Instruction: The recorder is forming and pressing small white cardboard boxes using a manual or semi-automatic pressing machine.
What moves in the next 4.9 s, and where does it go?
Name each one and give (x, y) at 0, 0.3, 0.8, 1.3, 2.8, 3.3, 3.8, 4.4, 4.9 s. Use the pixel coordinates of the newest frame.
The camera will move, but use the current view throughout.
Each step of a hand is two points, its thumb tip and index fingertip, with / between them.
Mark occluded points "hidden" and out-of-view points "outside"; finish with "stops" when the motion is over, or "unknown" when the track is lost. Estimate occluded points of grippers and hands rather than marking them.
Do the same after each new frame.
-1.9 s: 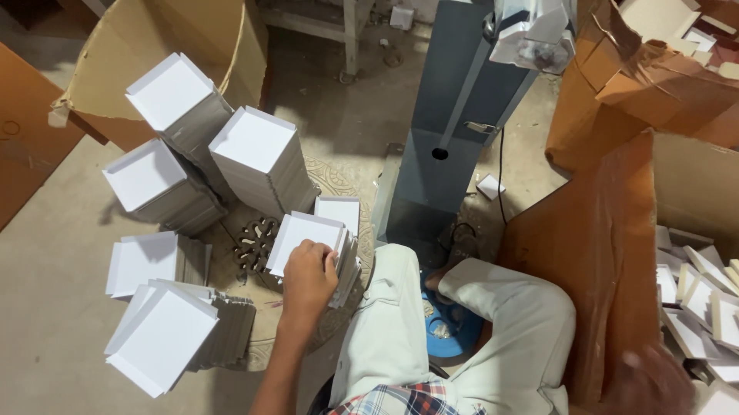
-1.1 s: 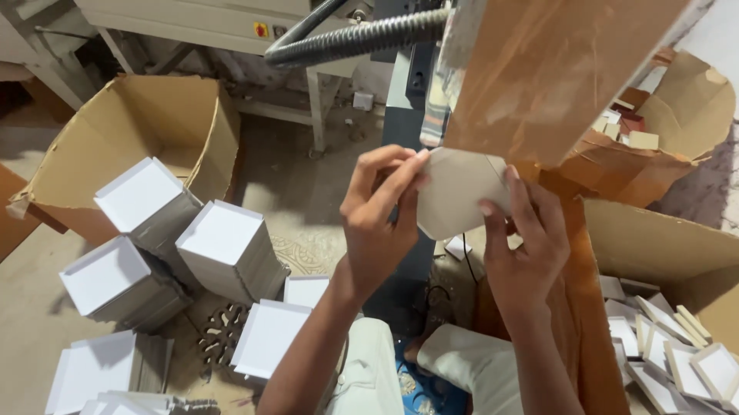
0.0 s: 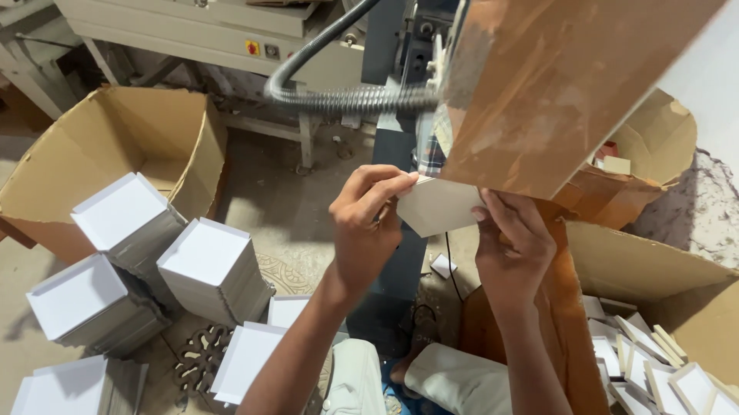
small white cardboard box: (440, 205) (451, 196) (437, 198) (453, 194) (535, 371) hidden hidden hidden hidden
small white cardboard box: (247, 362) (247, 362) (247, 362) (247, 362) (247, 362) (253, 379) (437, 364) (440, 201) (467, 194)
left hand: (396, 191)/(412, 173) (410, 194)/(423, 183) (387, 191)/(406, 168) (412, 200)/(434, 182) outside/(375, 308) (283, 380)/(280, 380) (404, 339)/(399, 332) (403, 182)/(418, 165) (426, 207)/(438, 191)
right hand: (481, 210)/(484, 188) (482, 210)/(489, 187) (481, 208)/(483, 186) (482, 210)/(503, 183) outside/(597, 384) outside (456, 365)/(470, 323) (475, 203)/(480, 185) (483, 221)/(493, 188)

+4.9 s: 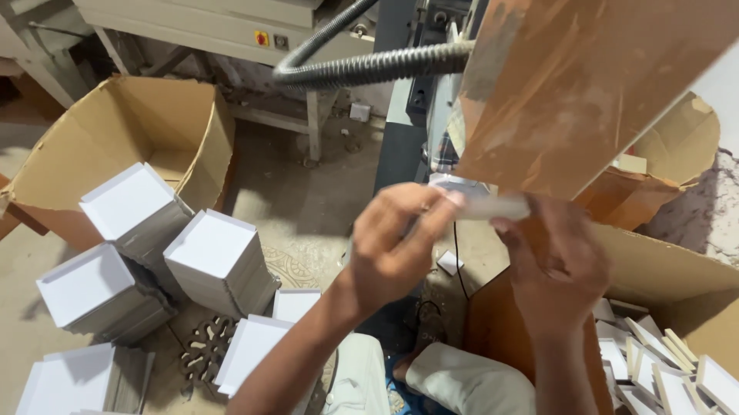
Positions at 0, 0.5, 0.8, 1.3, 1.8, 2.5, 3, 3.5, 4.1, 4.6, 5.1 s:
small white cardboard box: (479, 204) (447, 205) (462, 206) (444, 218) (425, 265) (448, 203) (452, 207) (457, 210) (452, 208) (444, 300) (434, 354)
left hand: (435, 216)/(449, 200) (396, 196)/(414, 174) (420, 213)/(437, 195) (393, 216)/(409, 202) (370, 264)/(389, 249) (405, 183)/(423, 161) (419, 203)/(443, 182) (413, 188)/(421, 172) (419, 194)/(418, 166) (426, 337)/(400, 234) (418, 395)/(392, 302)
right hand: (495, 231)/(506, 197) (484, 211)/(493, 190) (491, 225)/(510, 202) (477, 228)/(491, 205) (465, 186)/(487, 173) (499, 212)/(499, 194) (502, 211)/(502, 192) (507, 217)/(514, 201) (504, 218)/(510, 200) (488, 348)/(482, 337) (518, 395)/(512, 352)

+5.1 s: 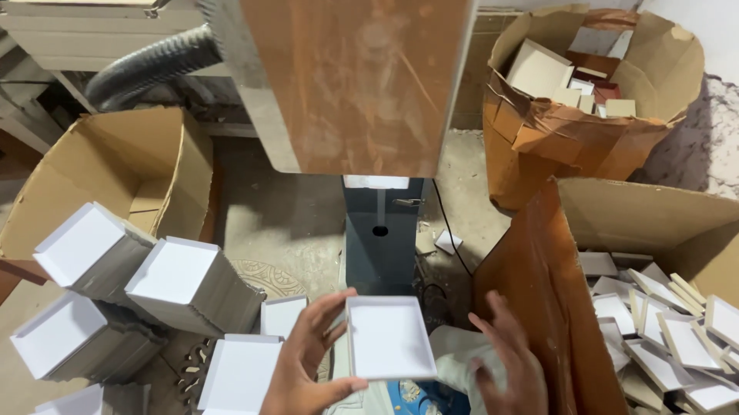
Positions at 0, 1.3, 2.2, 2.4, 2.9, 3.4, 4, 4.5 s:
small white cardboard box: (389, 338) (424, 384) (735, 345) hidden hidden hidden hidden hidden
small white cardboard box: (240, 373) (240, 373) (233, 373) (220, 399) (360, 246) (359, 194) (353, 187) (376, 194)
left hand: (367, 383)/(339, 293) outside/(380, 332) (269, 371)/(264, 372) (254, 394)/(253, 393) (293, 256)/(273, 236) (301, 186)/(300, 166) (294, 188)/(291, 165) (336, 207)/(336, 196)
right hand: (490, 364)/(477, 322) outside/(481, 343) outside/(684, 404) (533, 402)/(550, 377) (392, 262)/(399, 223) (403, 198)/(391, 171) (386, 195)/(380, 168) (396, 208)/(394, 177)

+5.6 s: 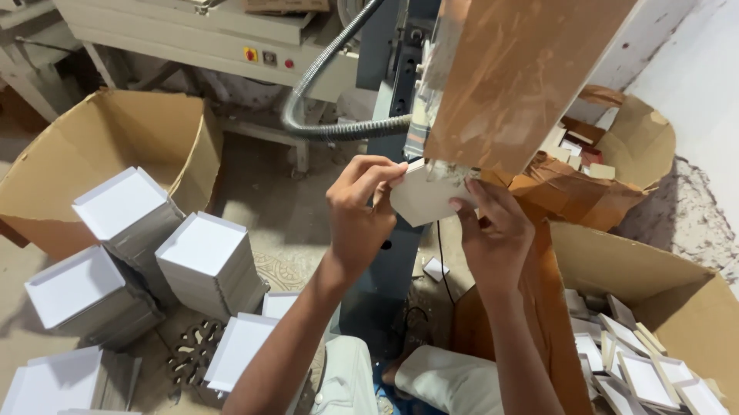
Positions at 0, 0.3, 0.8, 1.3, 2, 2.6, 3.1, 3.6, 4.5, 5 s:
small white cardboard box: (430, 193) (430, 203) (451, 322) (691, 413) hidden hidden hidden hidden hidden hidden
small white cardboard box: (240, 353) (240, 353) (240, 353) (248, 370) (432, 222) (432, 193) (426, 193) (460, 200) (426, 189) (437, 224)
left hand: (387, 182)/(401, 163) (407, 211)/(389, 165) (401, 408)/(399, 262) (296, 378)/(283, 373) (401, 224)/(401, 198) (396, 183)/(411, 165) (388, 182)/(400, 161) (429, 209)/(444, 197) (388, 176)/(398, 159) (402, 251)/(383, 168)
right hand: (455, 203)/(464, 179) (462, 228)/(470, 205) (471, 414)/(528, 291) unknown

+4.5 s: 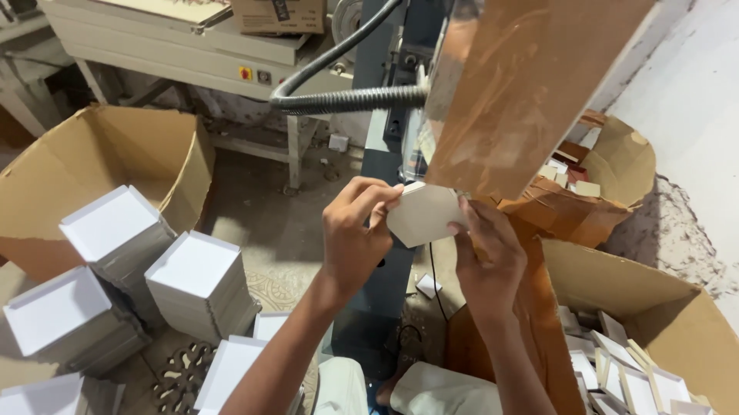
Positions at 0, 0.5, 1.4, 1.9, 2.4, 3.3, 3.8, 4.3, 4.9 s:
small white cardboard box: (425, 213) (436, 248) outside outside hidden hidden hidden hidden hidden
small white cardboard box: (230, 375) (230, 375) (246, 387) (414, 375) (428, 217) (395, 347) (395, 347) hidden hidden
small white cardboard box: hidden hidden hidden (241, 387) (241, 387) (241, 387) (239, 383) (366, 363) (396, 332)
left hand: (387, 199)/(397, 184) (402, 276)/(382, 192) (282, 403)/(262, 409) (357, 389)/(361, 378) (385, 206)/(392, 187) (387, 237)/(387, 227) (273, 396)/(267, 394) (336, 367)/(332, 363) (362, 322)/(358, 318)
right hand: (454, 226)/(463, 200) (460, 286)/(460, 274) outside (443, 388)/(454, 343) (457, 227)/(465, 201) (456, 244)/(468, 219) (472, 360)/(476, 344) (448, 257)/(452, 241) (451, 249)/(464, 227)

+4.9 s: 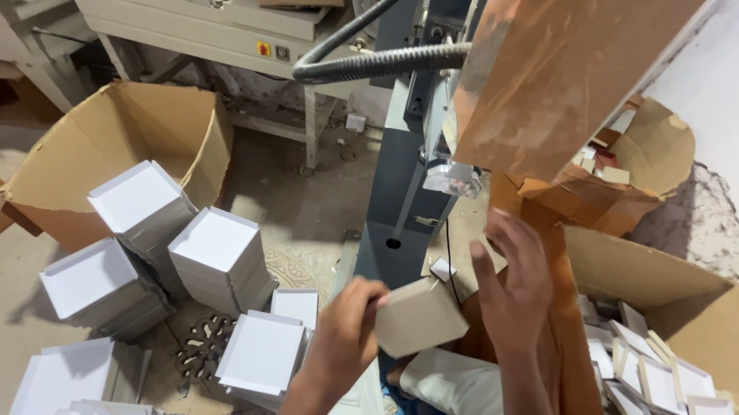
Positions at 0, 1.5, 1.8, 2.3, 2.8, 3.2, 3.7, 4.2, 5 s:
small white cardboard box: (420, 317) (460, 195) (496, 196) (460, 199) (454, 196) (489, 204) (458, 202) (429, 233) (465, 191)
left hand: (385, 305)/(382, 301) (423, 181)/(439, 163) (462, 202)/(481, 189) (413, 193)/(432, 172) (419, 181)/(432, 162) (459, 210)/(478, 202) (413, 207)/(430, 190) (384, 234)/(395, 223) (427, 174)/(436, 159)
right hand: (482, 235)/(496, 213) (488, 206)/(495, 178) (504, 216)/(506, 185) (493, 211)/(498, 187) (492, 208)/(492, 179) (493, 221)/(500, 190) (485, 216)/(495, 195) (488, 188)/(497, 172) (501, 209)/(521, 188)

